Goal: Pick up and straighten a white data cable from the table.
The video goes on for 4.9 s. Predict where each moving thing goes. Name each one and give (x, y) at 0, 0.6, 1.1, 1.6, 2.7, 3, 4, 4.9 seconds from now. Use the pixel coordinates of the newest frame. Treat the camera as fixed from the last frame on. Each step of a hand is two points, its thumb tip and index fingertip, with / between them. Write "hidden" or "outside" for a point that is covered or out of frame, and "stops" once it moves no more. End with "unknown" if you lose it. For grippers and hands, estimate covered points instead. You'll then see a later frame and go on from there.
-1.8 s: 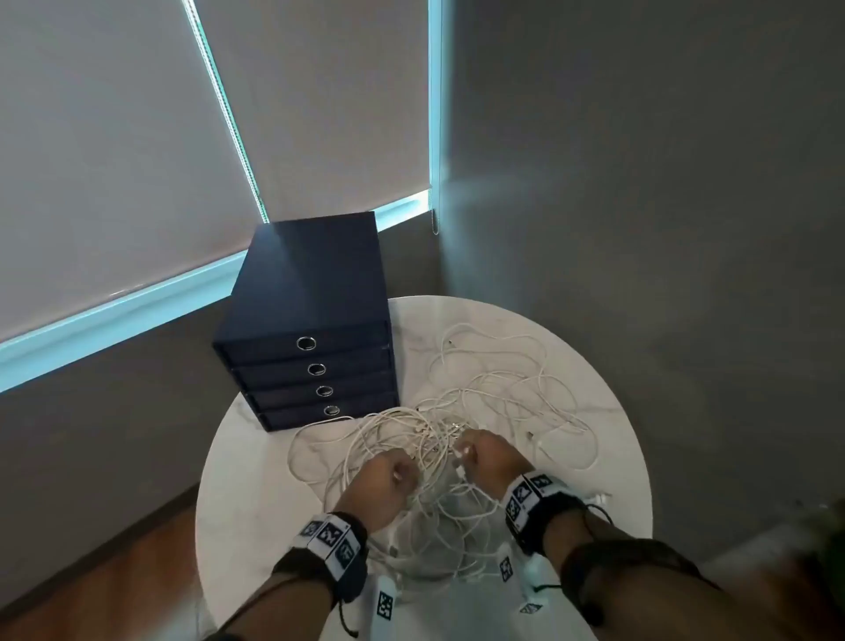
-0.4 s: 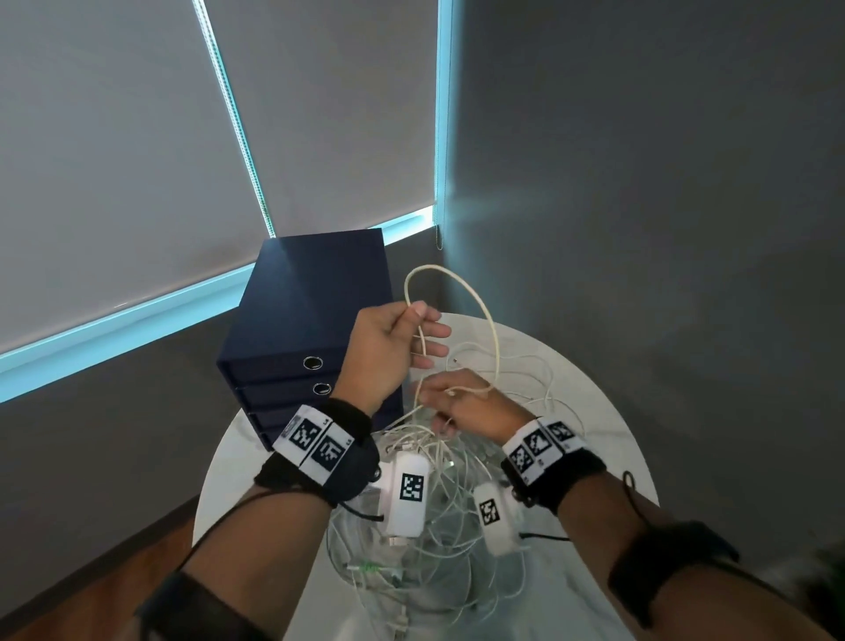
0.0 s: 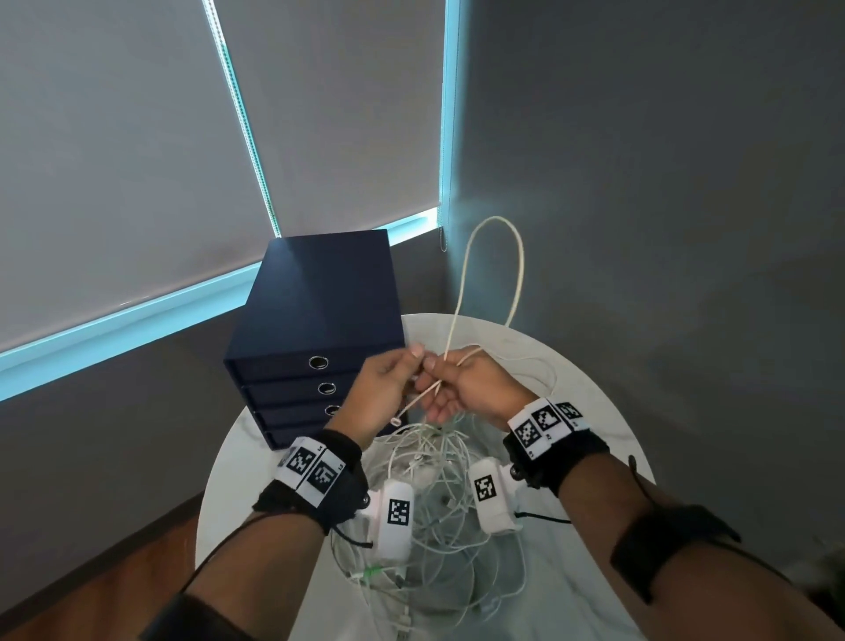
white data cable: (486, 264) (553, 292) (451, 389) (415, 394) (518, 397) (519, 465) (495, 465) (475, 467)
white data cable: (530, 403) (530, 403) (530, 403) (530, 403) (530, 403) (530, 403) (530, 403) (550, 401)
left hand: (419, 346)/(434, 372) (404, 382)/(425, 395) (418, 409)/(431, 414) (408, 380)/(425, 390) (363, 399)/(381, 407) (388, 400)/(404, 404) (406, 395)/(422, 404) (478, 459)/(484, 480)
right hand: (426, 361)/(420, 389) (488, 311)/(472, 321) (493, 356)/(487, 351) (420, 383)/(424, 393) (653, 346)/(652, 350) (670, 464)/(665, 473) (577, 512)/(581, 535) (583, 501)/(575, 494)

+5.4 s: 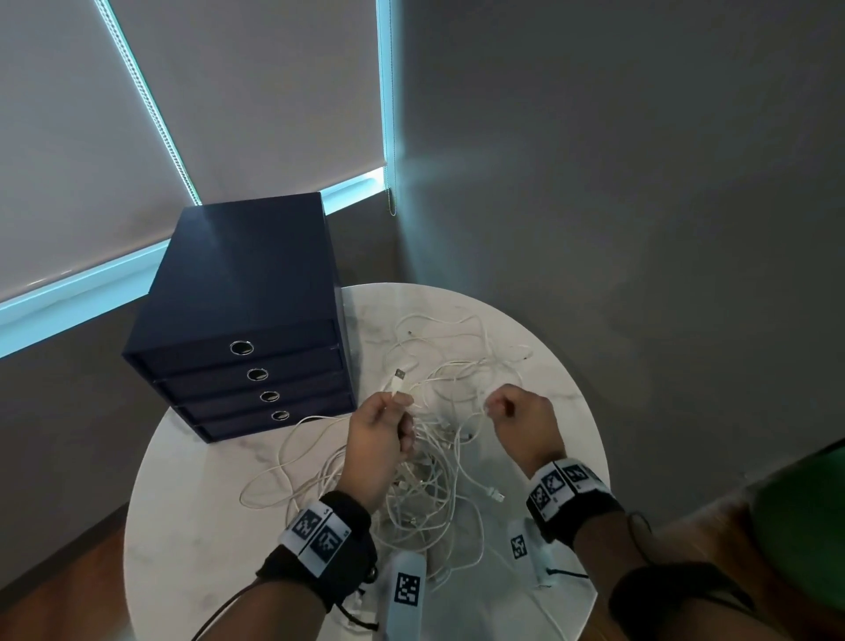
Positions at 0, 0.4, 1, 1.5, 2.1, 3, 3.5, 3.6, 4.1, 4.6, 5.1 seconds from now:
white data cable: (395, 403) (378, 419) (396, 429) (384, 419) (322, 381) (375, 423) (335, 371) (321, 372) (305, 374) (293, 400) (335, 428)
white data cable: (469, 377) (465, 391) (482, 395) (428, 387) (331, 396) (361, 355) (338, 383) (323, 405) (350, 419) (442, 432) (476, 420)
left hand: (402, 403)/(410, 408) (384, 416)/(393, 424) (400, 423)/(412, 435) (402, 401)/(416, 404) (314, 351)/(334, 347) (383, 397)/(398, 406) (337, 349)/(355, 350) (318, 338)/(335, 337) (303, 332)/(312, 331) (306, 381)/(315, 385) (358, 419)/(369, 432)
right hand: (497, 403)/(487, 411) (516, 425)/(515, 423) (553, 462)/(547, 463) (397, 444)/(401, 452) (448, 487)/(443, 502) (397, 367)/(379, 378) (368, 437)/(382, 459) (388, 469)/(393, 490) (499, 490)/(500, 498) (575, 339)/(575, 377) (500, 332)/(475, 339)

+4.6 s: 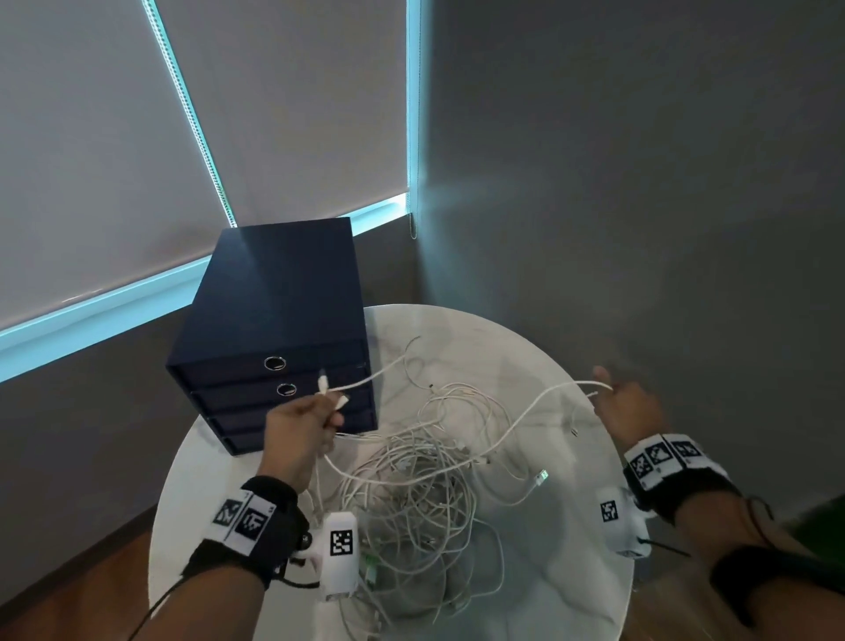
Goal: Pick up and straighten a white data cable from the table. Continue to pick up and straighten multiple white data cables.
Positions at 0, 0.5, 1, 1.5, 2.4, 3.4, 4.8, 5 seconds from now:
white data cable: (322, 416) (361, 446) (373, 437) (351, 405) (344, 428) (370, 392) (418, 420) (465, 426)
white data cable: (475, 452) (511, 440) (399, 417) (414, 454) (465, 386) (429, 398) (425, 421) (471, 427)
left hand: (335, 398)/(344, 402) (383, 438)/(395, 451) (371, 394)/(398, 397) (340, 361)/(362, 363) (322, 360)/(345, 362) (367, 336)/(387, 346) (336, 352)/(356, 346) (343, 362)/(362, 359)
right hand: (598, 366)/(598, 404) (525, 357)/(501, 362) (427, 425)/(418, 424) (528, 536)/(520, 538) (570, 365)/(563, 386) (476, 403)/(470, 423) (504, 440)/(500, 462) (597, 437)/(586, 444)

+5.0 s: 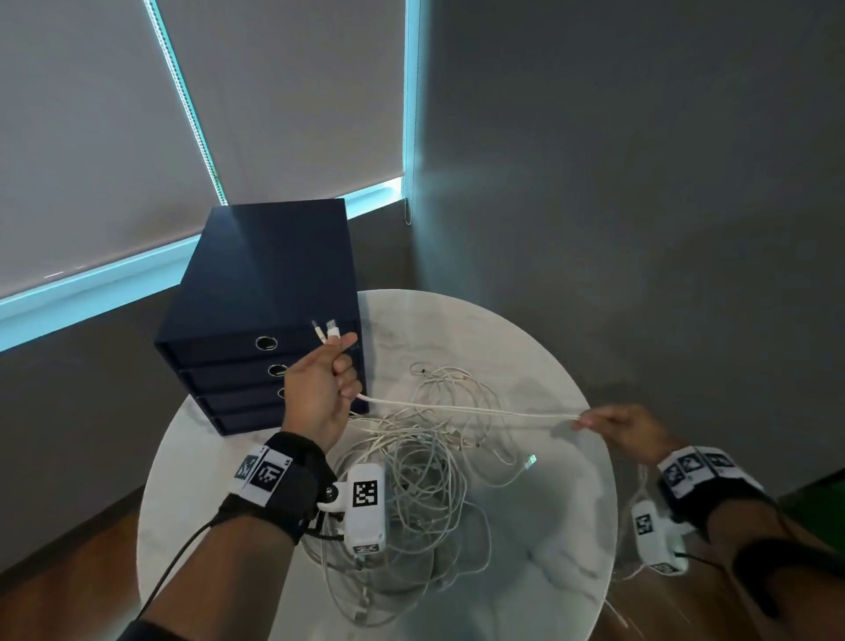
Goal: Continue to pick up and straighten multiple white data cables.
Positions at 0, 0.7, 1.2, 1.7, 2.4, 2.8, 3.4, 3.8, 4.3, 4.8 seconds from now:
white data cable: (456, 408) (410, 435) (406, 435) (406, 393) (395, 433) (392, 384) (420, 441) (385, 427) (402, 416) (387, 407)
white data cable: (462, 397) (478, 412) (477, 412) (432, 412) (449, 377) (410, 407) (459, 367) (426, 382) (440, 420) (419, 407)
left hand: (335, 342)/(354, 340) (412, 423)/(428, 434) (408, 420)/(426, 434) (417, 367)/(430, 376) (412, 427)/(412, 448) (403, 361)/(417, 369) (433, 431)/(442, 453) (402, 407)/(417, 417) (422, 396)/(429, 408) (399, 379)/(419, 393)
right hand: (585, 422)/(574, 428) (500, 481)/(500, 483) (481, 475)/(483, 479) (436, 440)/(437, 452) (469, 320)/(452, 330) (415, 424)/(406, 442) (466, 287)/(450, 293) (442, 352)/(434, 362) (432, 416)/(429, 424) (420, 421)/(416, 431)

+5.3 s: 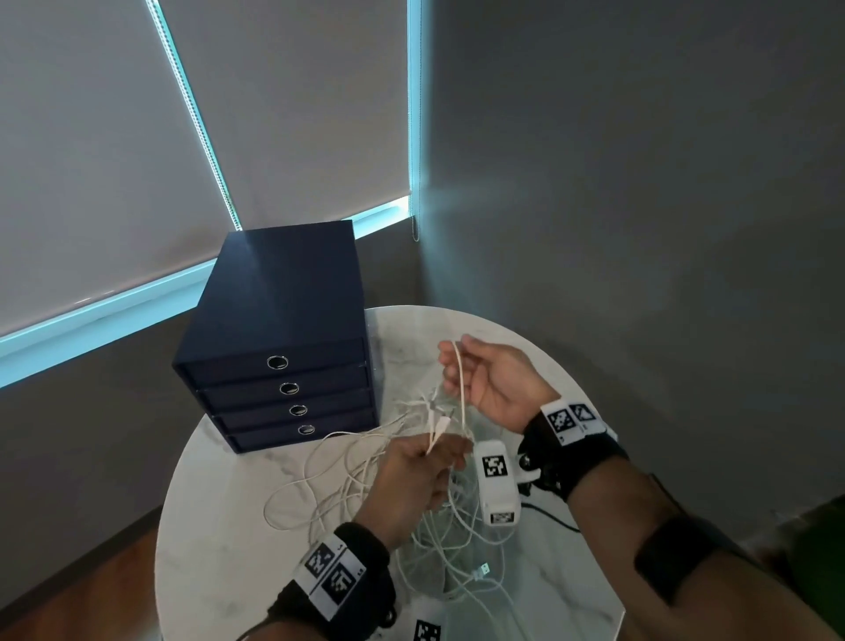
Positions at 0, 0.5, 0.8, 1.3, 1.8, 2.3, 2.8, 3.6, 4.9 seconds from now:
white data cable: (434, 447) (392, 437) (385, 384) (360, 418) (357, 393) (370, 400) (415, 428) (300, 417) (373, 421)
white data cable: (461, 383) (423, 370) (411, 383) (458, 300) (450, 299) (437, 340) (444, 380) (425, 391) (393, 430)
left hand: (454, 443)/(467, 458) (414, 410)/(430, 426) (402, 368)/(415, 373) (374, 410)/(384, 419) (366, 380)/(379, 384) (382, 387)/(394, 397) (428, 407)/(450, 423) (269, 349)/(293, 364) (372, 377)/(400, 388)
right hand: (459, 341)/(440, 349) (435, 342)/(430, 350) (413, 379)/(413, 389) (529, 237)/(525, 240) (482, 311)/(472, 318) (414, 369)/(414, 379) (425, 340)/(436, 369) (560, 394)/(561, 408) (422, 456)/(417, 456)

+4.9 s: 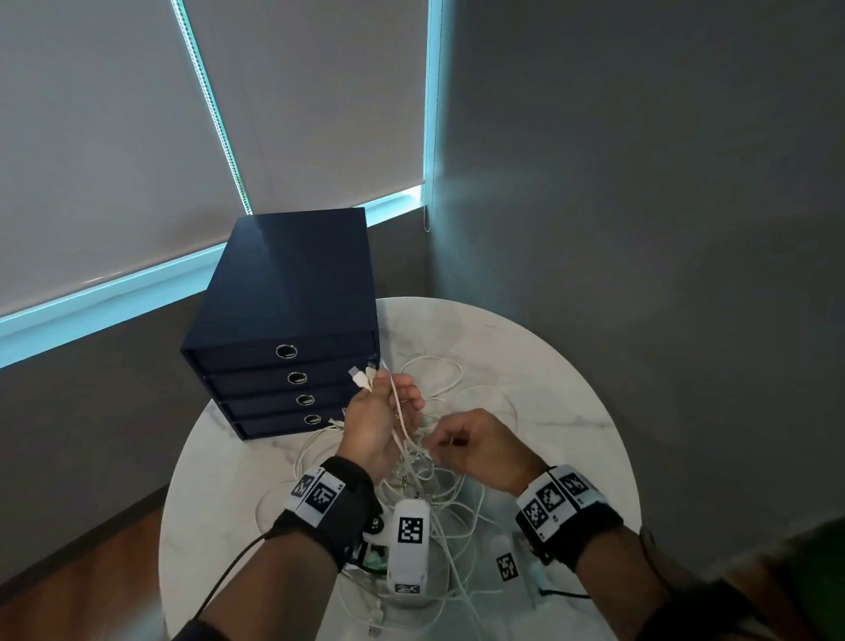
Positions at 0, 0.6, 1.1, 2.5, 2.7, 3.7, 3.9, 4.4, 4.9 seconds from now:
white data cable: (383, 416) (401, 427) (414, 433) (416, 415) (393, 428) (362, 408) (382, 415) (415, 412) (447, 436)
white data cable: (403, 426) (418, 453) (424, 406) (421, 408) (399, 430) hidden hidden hidden hidden
white data cable: (442, 381) (442, 381) (442, 381) (442, 381) (442, 381) (442, 381) (506, 421) (447, 407) (520, 369)
left hand: (383, 371)/(411, 384) (397, 362)/(414, 382) (427, 387)/(438, 414) (418, 385)/(439, 401) (364, 364)/(380, 368) (356, 375)/(374, 386) (381, 382)/(397, 397) (420, 378)/(440, 391) (450, 417)/(458, 447)
right hand: (432, 454)/(427, 454) (511, 534)/(510, 536) (427, 377)/(423, 371) (409, 373)/(415, 347) (401, 450)/(398, 457) (551, 486)/(567, 471) (525, 487)/(529, 492) (446, 441)/(447, 453) (564, 266)/(546, 274)

